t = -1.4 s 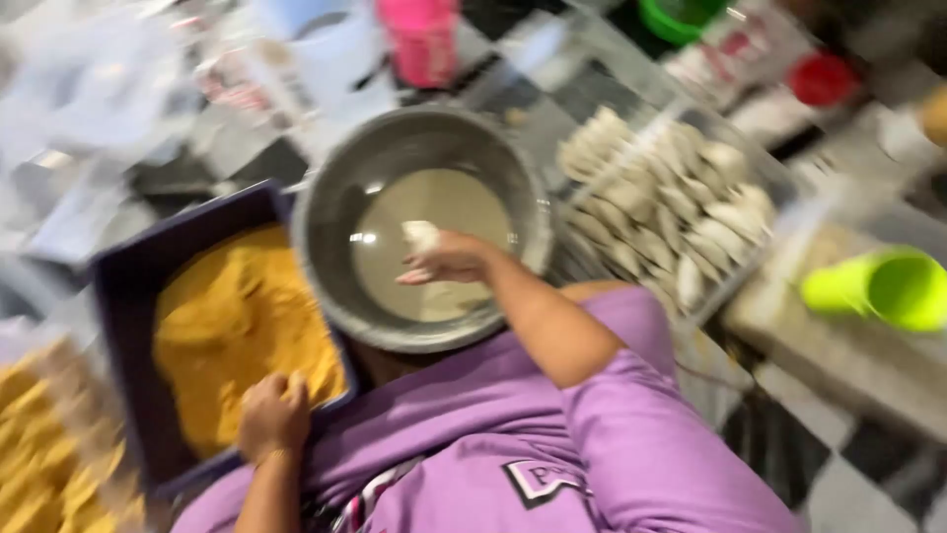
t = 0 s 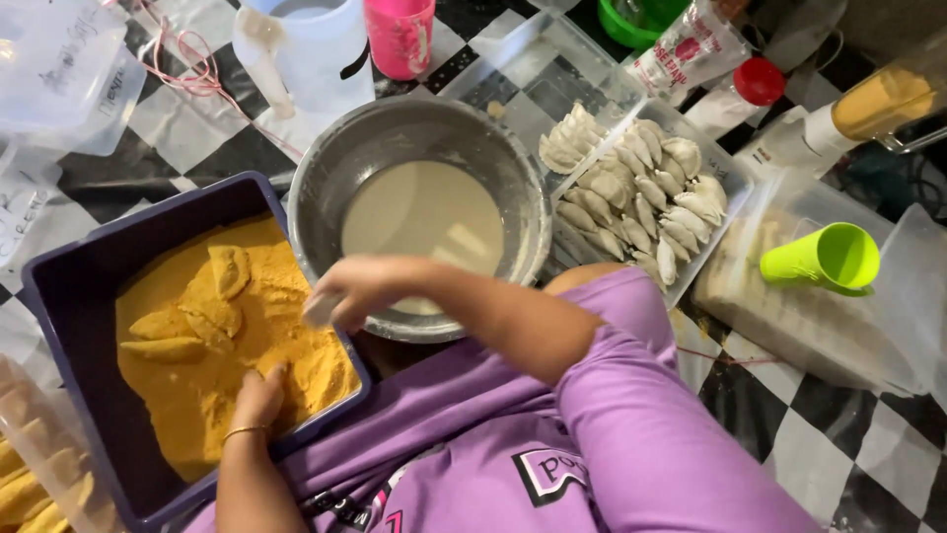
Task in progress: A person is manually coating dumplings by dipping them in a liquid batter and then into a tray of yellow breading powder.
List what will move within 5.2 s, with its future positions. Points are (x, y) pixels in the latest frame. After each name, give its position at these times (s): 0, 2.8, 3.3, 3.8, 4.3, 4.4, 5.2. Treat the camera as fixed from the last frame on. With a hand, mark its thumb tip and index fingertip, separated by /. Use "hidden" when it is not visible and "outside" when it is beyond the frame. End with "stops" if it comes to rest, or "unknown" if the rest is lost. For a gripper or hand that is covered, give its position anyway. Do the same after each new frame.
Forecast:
crescent dumpling: (321, 308) hidden hidden (275, 346) (275, 351) stops
right hand: (348, 321)/(314, 320) (555, 126)/(549, 121) (547, 154)/(545, 139) (572, 148)/(570, 150) (558, 143)/(569, 122) (547, 147)/(566, 119) (567, 146)/(569, 152)

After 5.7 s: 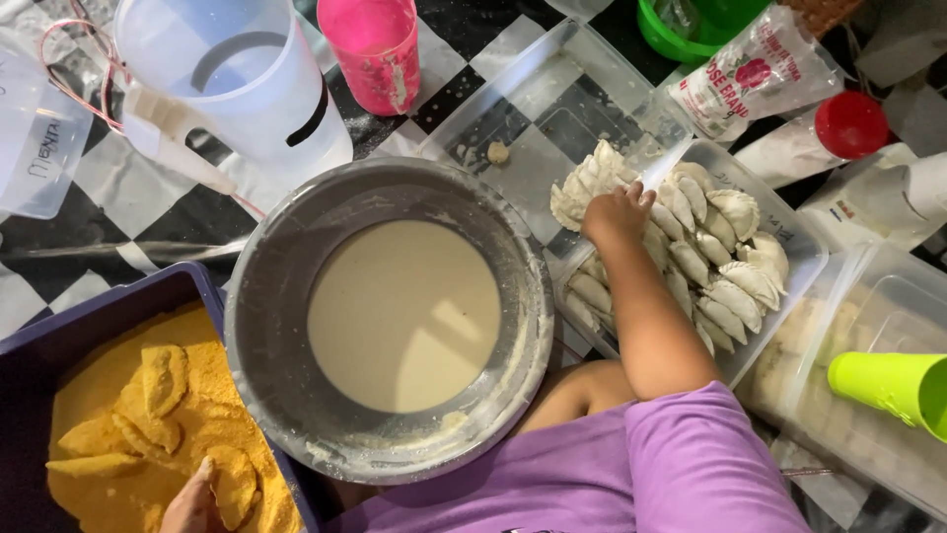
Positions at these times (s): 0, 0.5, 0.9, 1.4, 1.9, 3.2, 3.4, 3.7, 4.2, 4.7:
left hand: (215, 457)/(233, 456) (214, 451)/(231, 451) (214, 466)/(221, 458) (215, 460)/(225, 456) (215, 463)/(220, 458) (211, 465)/(221, 459) (210, 467)/(214, 463) (208, 463)/(221, 457) (209, 462)/(225, 458) (212, 464)/(231, 459)
right hand: (593, 225)/(601, 217) (573, 217)/(603, 228) (571, 221)/(591, 204) (575, 219)/(578, 189) (589, 210)/(590, 211) (557, 224)/(573, 197) (557, 225)/(571, 206) (560, 225)/(566, 198) (571, 231)/(568, 204) (574, 242)/(582, 219)

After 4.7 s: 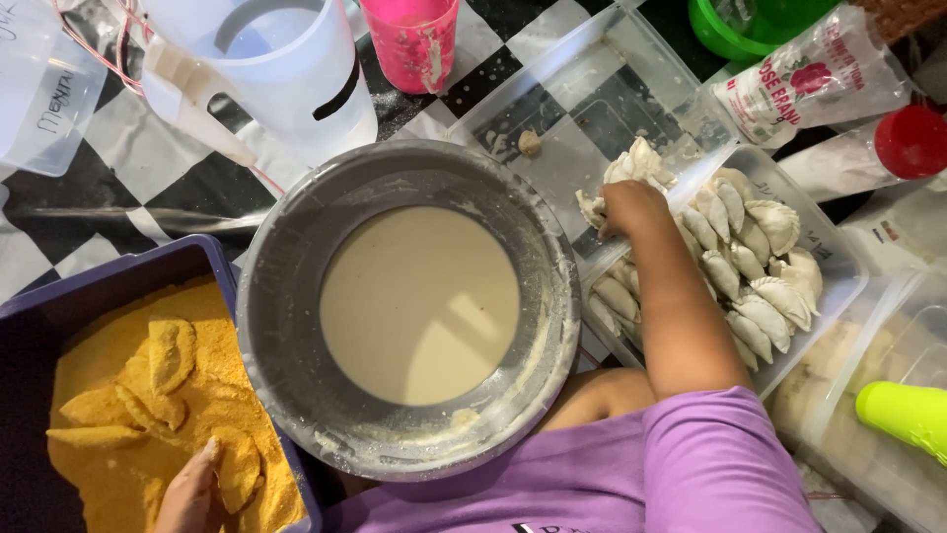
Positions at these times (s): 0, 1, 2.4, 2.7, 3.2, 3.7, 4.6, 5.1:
torn dumpling with orange filling: (596, 209) (593, 206) (602, 202) (604, 199) (607, 171) (573, 172) stops
left hand: (217, 443)/(237, 438) (217, 442)/(231, 437) (219, 440)/(226, 435) (217, 451)/(219, 439) (222, 444)/(224, 435) (236, 462)/(225, 442) (221, 442)/(230, 442) (176, 479)/(236, 428)
right hand: (600, 243)/(611, 220) (588, 197)/(605, 213) (601, 219)/(609, 208) (610, 215)/(607, 196) (609, 181)/(605, 167) (586, 161)/(582, 147) (680, 155)/(669, 140) (672, 167)/(666, 145)

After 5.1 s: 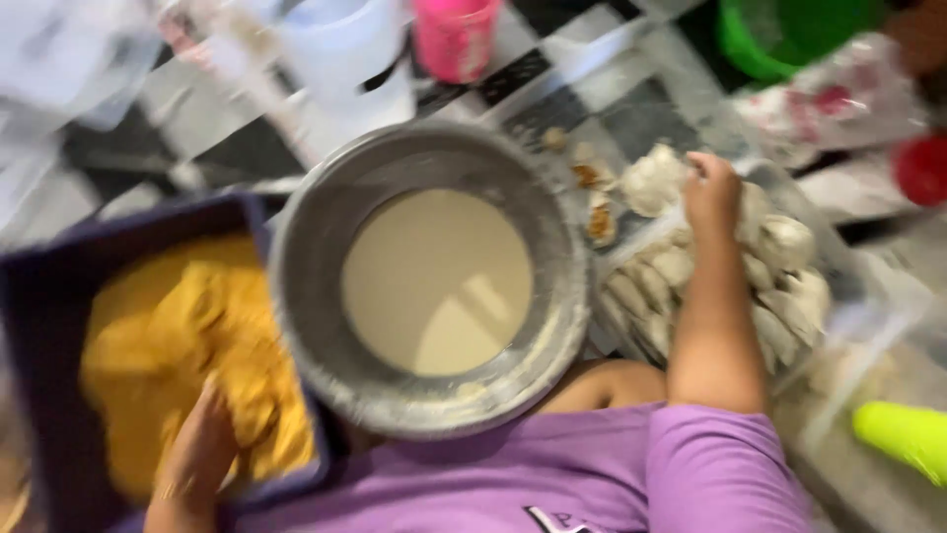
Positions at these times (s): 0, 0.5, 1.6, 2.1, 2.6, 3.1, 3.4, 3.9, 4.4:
crescent dumpling: (249, 412) (242, 403) (279, 417) stops
crescent dumpling: hidden hidden hidden hidden hidden (671, 173) (694, 169) (666, 171) (602, 190)
crescent dumpling: hidden hidden (649, 197) (649, 197) (649, 197) (650, 200) (674, 177) (641, 174) (641, 174)
white crimped dumpling: hidden hidden hidden hidden hidden hidden (681, 172) (662, 188) (662, 188)
left hand: (194, 421)/(254, 381) (203, 404)/(235, 418) (213, 414)/(225, 405) (217, 402)/(230, 400) (220, 399)/(235, 402) (222, 401)/(235, 403) (221, 399)/(236, 402) (222, 401)/(238, 400) (232, 422)/(251, 385)
right hand: (695, 175)/(691, 154) (658, 157)/(655, 141) (678, 180)/(678, 165) (696, 153)/(686, 147) (656, 189)/(656, 172) (663, 193)/(673, 199) (698, 169)/(698, 175) (668, 164)/(667, 162) (608, 191)/(602, 153)

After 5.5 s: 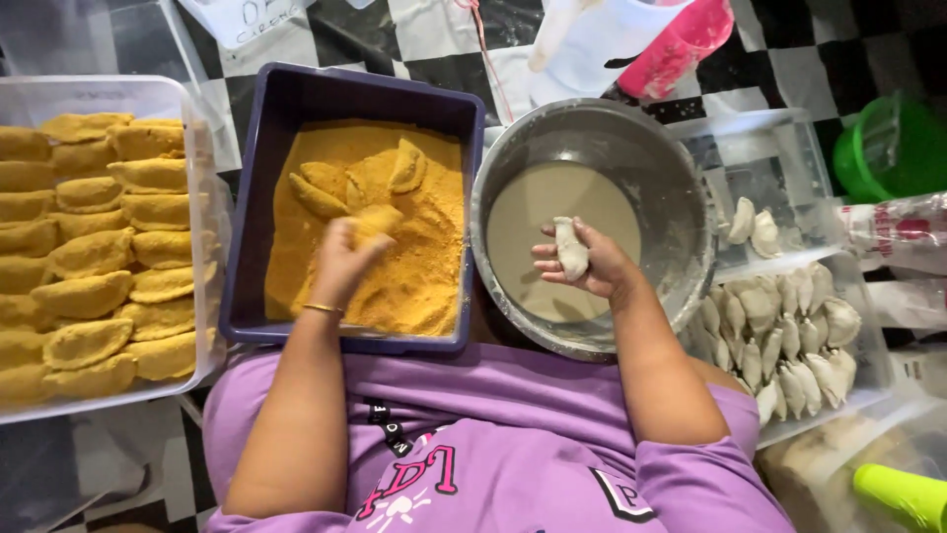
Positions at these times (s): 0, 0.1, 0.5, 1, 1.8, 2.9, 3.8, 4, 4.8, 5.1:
crescent dumpling: (374, 224) (318, 217) (303, 228) (298, 226) (304, 234) stops
crescent dumpling: (570, 247) (575, 247) (573, 250) (568, 242) (613, 227) (411, 268) (403, 272) (394, 254) (398, 248) (313, 205)
crescent dumpling: (741, 221) (741, 221) (741, 221) (741, 221) (741, 221) (741, 221) (729, 236) (770, 225) (573, 232) (600, 225)
left hand: (393, 240)/(370, 226) (343, 219)/(302, 208) (330, 220)/(295, 214) (324, 218)/(288, 212) (413, 270)/(400, 250) (421, 295)/(408, 268) (421, 281)/(404, 269) (418, 259)/(401, 250) (413, 255)/(400, 237) (342, 200)/(298, 194)
right hand: (574, 223)/(542, 230) (571, 234)/(556, 233) (579, 223)/(560, 242) (561, 245)/(567, 232) (587, 233)/(584, 218) (584, 200)/(579, 186) (739, 231)/(749, 229) (814, 201)/(797, 197) (569, 241)/(580, 217) (582, 220)/(585, 208)

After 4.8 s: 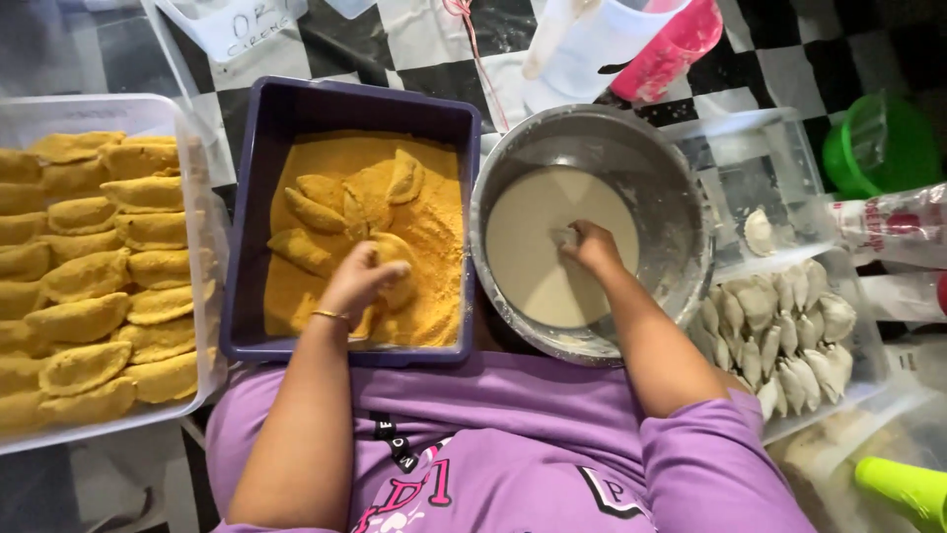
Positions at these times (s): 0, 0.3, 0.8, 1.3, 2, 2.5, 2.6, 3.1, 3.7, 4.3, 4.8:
crescent dumpling: (391, 264) (302, 222) (313, 233) stops
crescent dumpling: (565, 240) (592, 235) (585, 269) (603, 256) (607, 252) (599, 252) (596, 261) (428, 274) (400, 264) (406, 274) (386, 274)
left hand: (406, 270)/(392, 252) (332, 217)/(287, 212) (327, 234)/(304, 225) (337, 234)/(314, 230) (351, 238)/(337, 232) (401, 256)/(393, 244) (415, 273)/(405, 253) (411, 258)/(400, 259) (406, 255)/(379, 247) (415, 299)/(402, 278) (381, 255)/(381, 252)
right hand: (562, 249)/(572, 225) (574, 230)/(577, 218) (579, 254)/(561, 257) (574, 273)/(590, 255) (588, 247)/(592, 248) (583, 249)/(596, 226) (594, 225)/(586, 233) (436, 273)/(424, 255) (576, 273)/(576, 267) (573, 263)/(570, 258) (565, 267)/(562, 264)

